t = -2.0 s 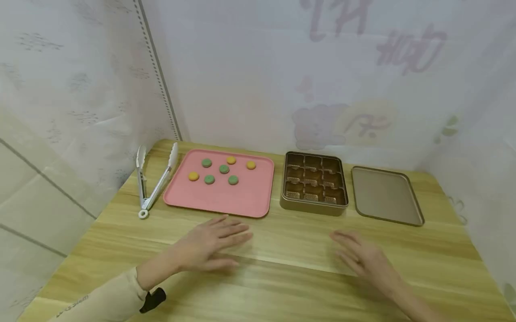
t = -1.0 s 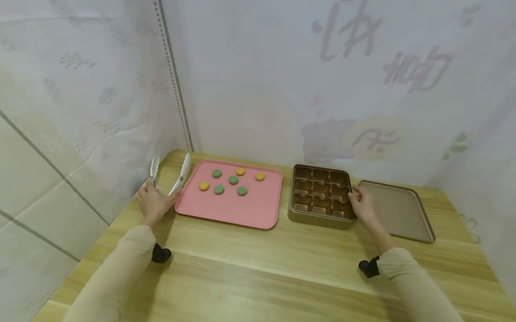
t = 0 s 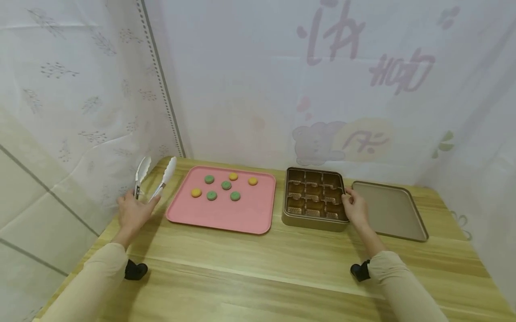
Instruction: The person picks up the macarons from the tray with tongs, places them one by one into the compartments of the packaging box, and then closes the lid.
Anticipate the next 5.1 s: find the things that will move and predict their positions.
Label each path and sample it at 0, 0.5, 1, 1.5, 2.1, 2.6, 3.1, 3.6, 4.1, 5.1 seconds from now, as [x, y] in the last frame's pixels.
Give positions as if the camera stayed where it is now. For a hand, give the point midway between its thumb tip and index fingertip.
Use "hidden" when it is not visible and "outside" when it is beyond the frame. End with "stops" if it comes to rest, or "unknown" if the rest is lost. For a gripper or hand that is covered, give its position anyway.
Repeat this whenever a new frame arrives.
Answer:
white and steel tongs: [148, 191] [153, 202] [154, 214] [158, 212] [159, 211] [169, 206] [235, 205] [259, 207] [263, 203] [224, 183]
yellow macaron: [196, 192] [196, 192] [196, 192] [196, 192] [196, 191] [208, 184] [275, 190] [296, 201] [298, 201] [292, 210]
left hand: [137, 194] [143, 206] [150, 214] [154, 212] [155, 212] [165, 207] [228, 207] [254, 211] [258, 210] [222, 187]

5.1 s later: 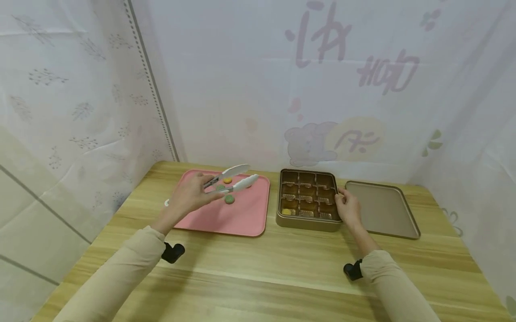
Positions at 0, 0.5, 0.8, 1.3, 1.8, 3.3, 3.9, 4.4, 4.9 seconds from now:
white and steel tongs: [216, 186] [198, 189] [199, 187] [202, 185] [203, 186] [274, 206] [278, 208] [279, 208] [264, 197]
yellow macaron: [227, 181] hidden hidden hidden hidden [311, 203] [313, 205] [313, 205] [305, 214]
left hand: [215, 190] [191, 196] [192, 195] [195, 192] [195, 192] [272, 210] [275, 210] [275, 210] [259, 199]

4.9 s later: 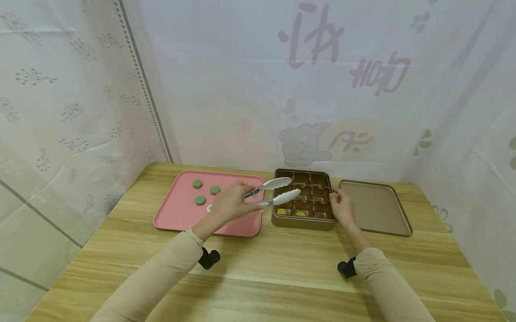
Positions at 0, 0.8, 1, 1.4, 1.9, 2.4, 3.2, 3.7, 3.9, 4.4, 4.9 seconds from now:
white and steel tongs: [259, 198] [214, 194] [214, 194] [214, 194] [217, 193] [260, 199] [289, 208] [292, 208] [291, 208] [264, 213] [209, 221]
yellow macaron: [241, 184] [241, 184] [241, 184] [242, 183] [247, 180] [297, 187] [323, 204] [322, 209] [321, 211] [319, 215] [319, 215]
left hand: [254, 200] [209, 202] [209, 202] [210, 200] [215, 198] [257, 202] [285, 211] [288, 211] [287, 210] [261, 215] [206, 221]

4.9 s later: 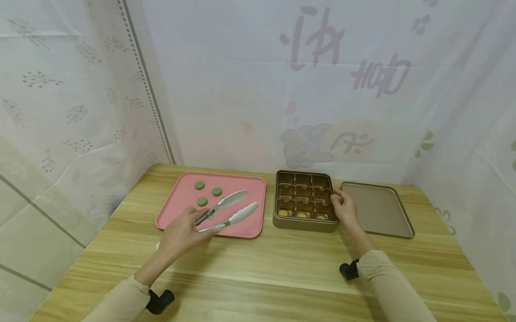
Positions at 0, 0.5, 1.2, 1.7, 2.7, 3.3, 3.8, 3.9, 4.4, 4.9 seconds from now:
white and steel tongs: [210, 222] [168, 222] [168, 221] [168, 221] [161, 223] [161, 222] [181, 211] [193, 206] [247, 194] [259, 198]
green macaron: [202, 201] [202, 201] [202, 201] [201, 199] [198, 201] [199, 202] [218, 188] [230, 184] [281, 181] [290, 189]
left hand: [208, 222] [165, 222] [162, 223] [162, 222] [158, 224] [157, 225] [178, 212] [190, 207] [243, 198] [255, 202]

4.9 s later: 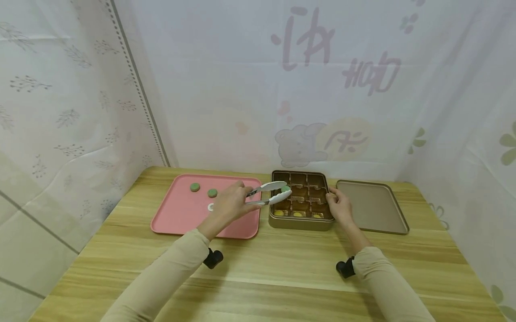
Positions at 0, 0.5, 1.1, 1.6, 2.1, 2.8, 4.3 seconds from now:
white and steel tongs: [255, 199] [249, 196] [182, 204] [185, 219] [186, 219] [188, 219] [271, 197]
green macaron: [285, 189] [278, 196] stops
green macaron: [221, 202] [221, 202] [221, 202] [221, 202] [221, 202] [222, 202] [301, 188]
left hand: [250, 202] [244, 200] [179, 205] [180, 220] [182, 221] [184, 220] [266, 200]

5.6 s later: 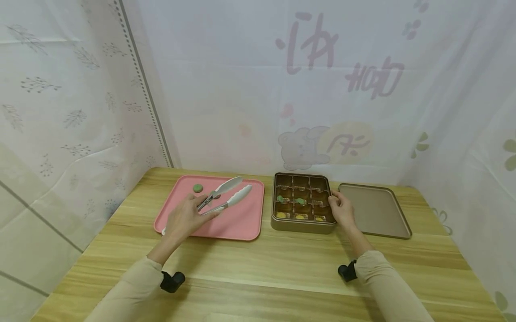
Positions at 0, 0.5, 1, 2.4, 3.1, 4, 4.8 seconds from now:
white and steel tongs: [212, 204] [187, 210] [185, 212] [186, 211] [198, 203] [243, 187] [258, 187]
green macaron: [215, 195] [215, 195] [215, 195] [215, 193] [227, 183] [272, 171] hidden
left hand: [207, 205] [182, 212] [180, 215] [181, 215] [194, 205] [240, 188] [254, 192]

